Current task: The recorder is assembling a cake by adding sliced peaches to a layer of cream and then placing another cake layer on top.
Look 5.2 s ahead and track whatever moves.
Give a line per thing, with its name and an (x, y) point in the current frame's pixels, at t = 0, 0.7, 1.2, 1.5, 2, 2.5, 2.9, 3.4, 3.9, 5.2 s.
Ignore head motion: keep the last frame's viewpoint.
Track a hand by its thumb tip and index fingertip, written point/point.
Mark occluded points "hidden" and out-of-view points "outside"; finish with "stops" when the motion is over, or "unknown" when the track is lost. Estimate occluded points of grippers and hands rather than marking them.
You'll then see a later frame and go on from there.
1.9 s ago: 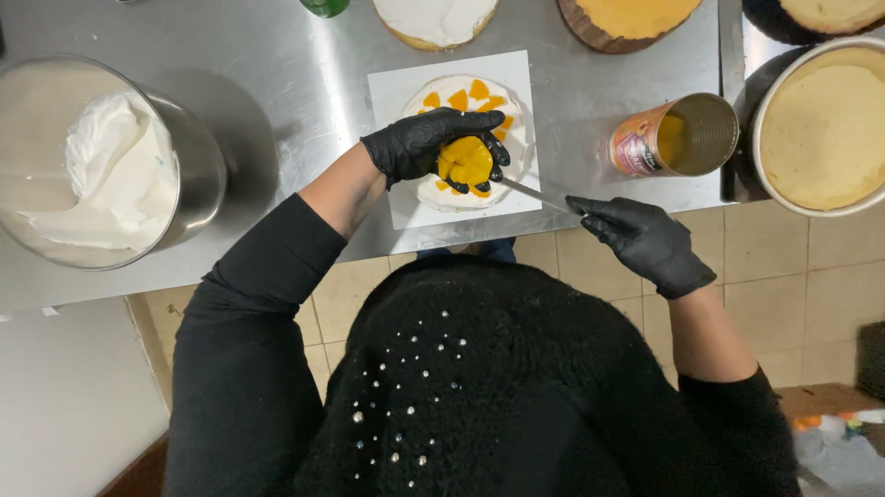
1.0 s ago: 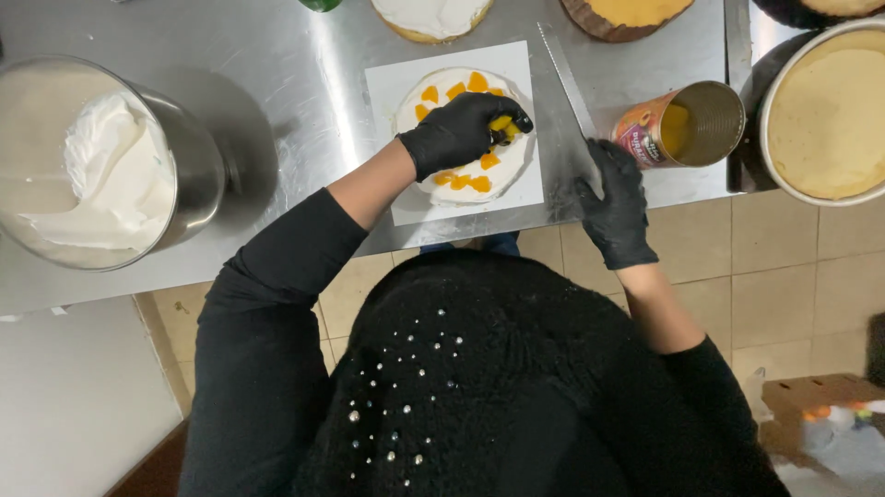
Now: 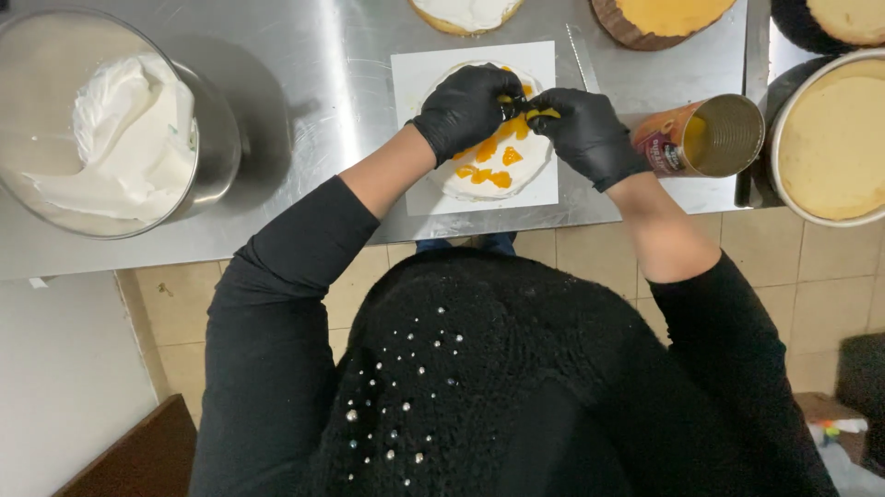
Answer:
bunch of cut peach pieces: (526, 109) (479, 118) (464, 116) (464, 116) (464, 116) (464, 116) (464, 116) (464, 116) (464, 116) hidden
round sponge layer with cream on one side: (466, 10) (466, 10) (466, 10) (466, 10) (466, 10) (466, 10) (466, 10) (466, 10) outside (475, 147)
left hand: (515, 112)/(518, 94) (423, 121)/(442, 100) (422, 140)/(442, 123) (421, 156)/(448, 115) (414, 134)/(433, 105) (477, 163)/(488, 151) (478, 168)/(485, 154) (389, 3)/outside outside (393, 166)/(437, 151)
right hand: (533, 124)/(533, 104) (529, 82)/(521, 65) (502, 61)/(471, 56) (492, 53)/(483, 36) (537, 74)/(516, 60) (554, 140)/(515, 128) (560, 135)/(534, 132) outside outside (579, 161)/(543, 152)

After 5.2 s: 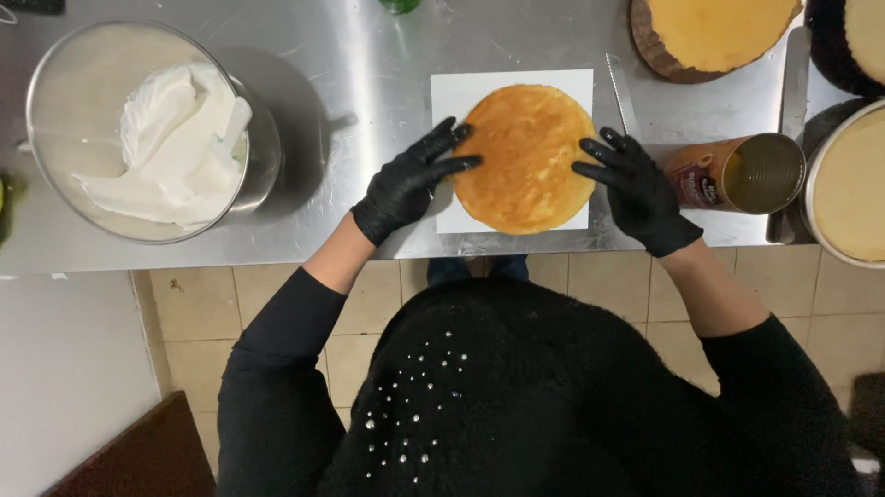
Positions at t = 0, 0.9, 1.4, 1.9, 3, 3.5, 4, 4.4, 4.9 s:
round sponge layer with cream on one side: (524, 157) (519, 133) (520, 125) (514, 123) (518, 119) (501, 121) (504, 122) (502, 127) (495, 122)
left hand: (426, 172)/(473, 160) (444, 162)/(439, 155) (451, 163)/(446, 153) (439, 157)/(434, 152) (421, 145)/(425, 126) (425, 140)/(425, 124) (464, 152)/(474, 144) (465, 139)/(478, 124) (483, 144)/(492, 120)
right hand: (607, 179)/(574, 168) (510, 135)/(516, 76) (540, 127)/(544, 80) (540, 126)/(546, 78) (494, 157)/(491, 100) (477, 157)/(467, 101) (518, 142)/(499, 110) (535, 142)/(515, 113) (526, 163)/(501, 118)

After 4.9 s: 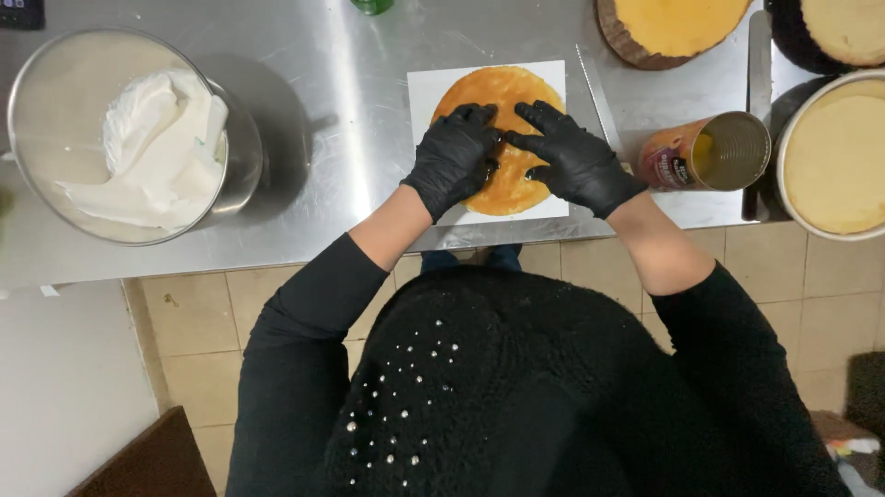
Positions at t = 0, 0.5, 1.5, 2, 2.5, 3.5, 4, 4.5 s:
green plastic bottle: hidden hidden hidden hidden (506, 30) (641, 113) (520, 14) (603, 21)
left hand: (487, 161)/(495, 138) (491, 166)/(495, 120) (398, 176)/(394, 144) (311, 213)/(302, 189) (351, 191)/(352, 170) (469, 190)/(485, 177) (428, 182)/(447, 167) (547, 163)/(570, 151)
right hand: (531, 178)/(504, 136) (513, 167)/(499, 120) (471, 150)/(440, 106) unknown

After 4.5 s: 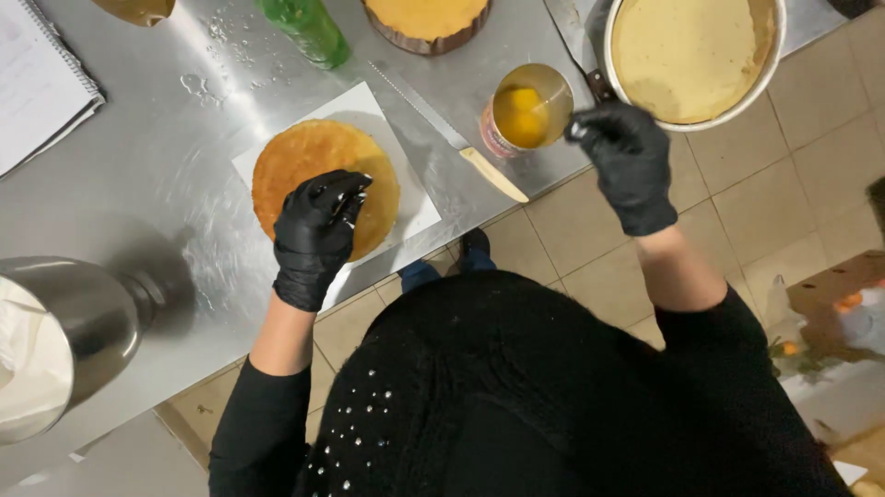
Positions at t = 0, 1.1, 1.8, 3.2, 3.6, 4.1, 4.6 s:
serrated knife with pale handle: (451, 135) (657, 113) (628, 100) (638, 103) (619, 117) (640, 103) (624, 116)
left hand: (356, 199)/(362, 181) (489, 115)/(498, 90) (478, 148)/(484, 126) (497, 160)/(501, 124) (498, 160)/(503, 126) stops
right hand: (579, 137)/(582, 117) (747, 161)/(727, 115) (710, 122)/(699, 111) (723, 127)/(710, 86) (702, 135)/(688, 107) (713, 140)/(710, 109) (706, 143)/(723, 138)

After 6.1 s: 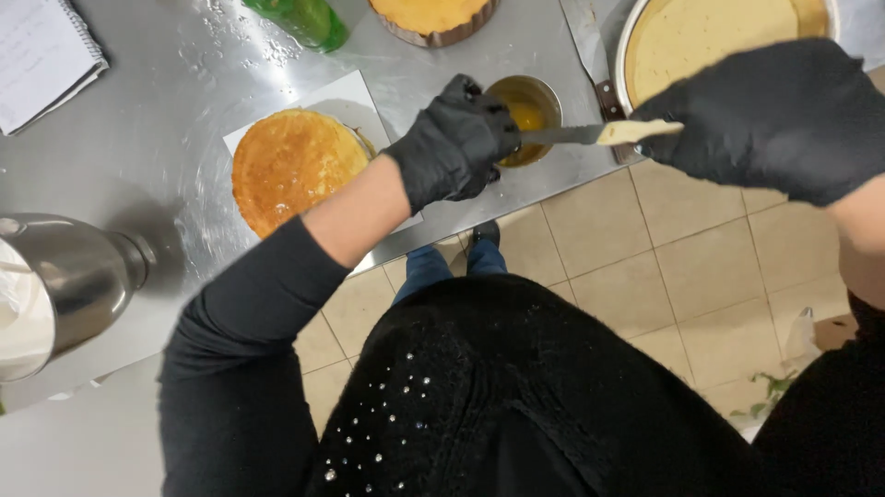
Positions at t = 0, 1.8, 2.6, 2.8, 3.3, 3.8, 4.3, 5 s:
serrated knife with pale handle: (584, 134) hidden (548, 175) (541, 171) (537, 165) (540, 160) (550, 160) (547, 164)
left hand: (492, 163)/(515, 142) (520, 126)/(509, 122) (499, 112)/(497, 86) (500, 111)/(498, 85) (497, 116)/(501, 94) (489, 116)/(495, 102) (497, 121)/(496, 82) (489, 123)/(502, 84)

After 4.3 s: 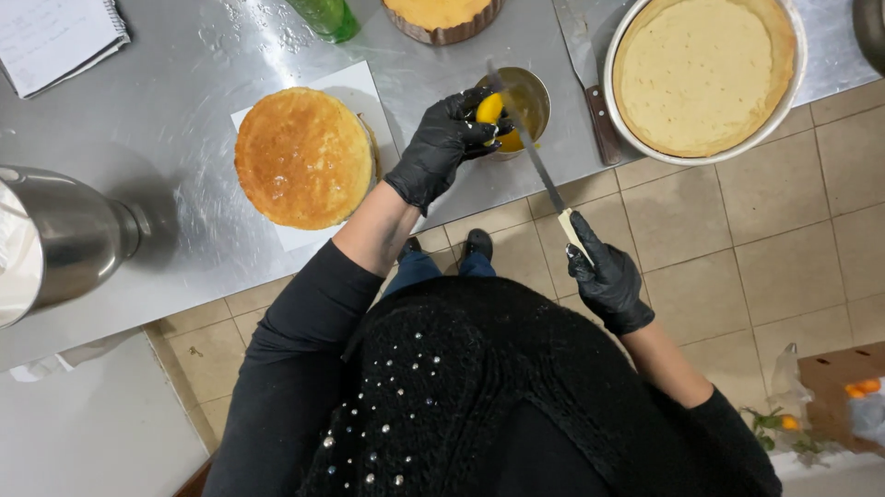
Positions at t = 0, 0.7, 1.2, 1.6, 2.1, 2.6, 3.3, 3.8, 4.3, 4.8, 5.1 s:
serrated knife with pale handle: (541, 168) (538, 172) (543, 179) (542, 174) (543, 174) (534, 181) (612, 135) (550, 151) stops
canned peach half: (489, 109) (493, 107) (486, 109) (484, 113) (481, 110) (486, 104) (466, 105) (386, 144) (414, 195) (405, 205) (295, 219)
left hand: (491, 127)/(493, 90) (484, 127)/(498, 91) (480, 130)/(498, 88) (479, 134)/(496, 86) (475, 130)/(494, 83) (476, 130)/(498, 80) (456, 108)/(478, 66) (387, 159)/(401, 117) (424, 202)/(431, 182) (402, 212)/(410, 194) (290, 216)/(308, 192)
right hand: (571, 250)/(576, 213) (577, 249)/(573, 221) (586, 246)/(578, 214) (602, 249)/(584, 221) (591, 251)/(590, 217) (584, 254)/(577, 222) (612, 202)/(630, 161) (520, 202)/(521, 164) (428, 214)/(405, 186) (425, 207)/(421, 188) (433, 188)/(432, 171)

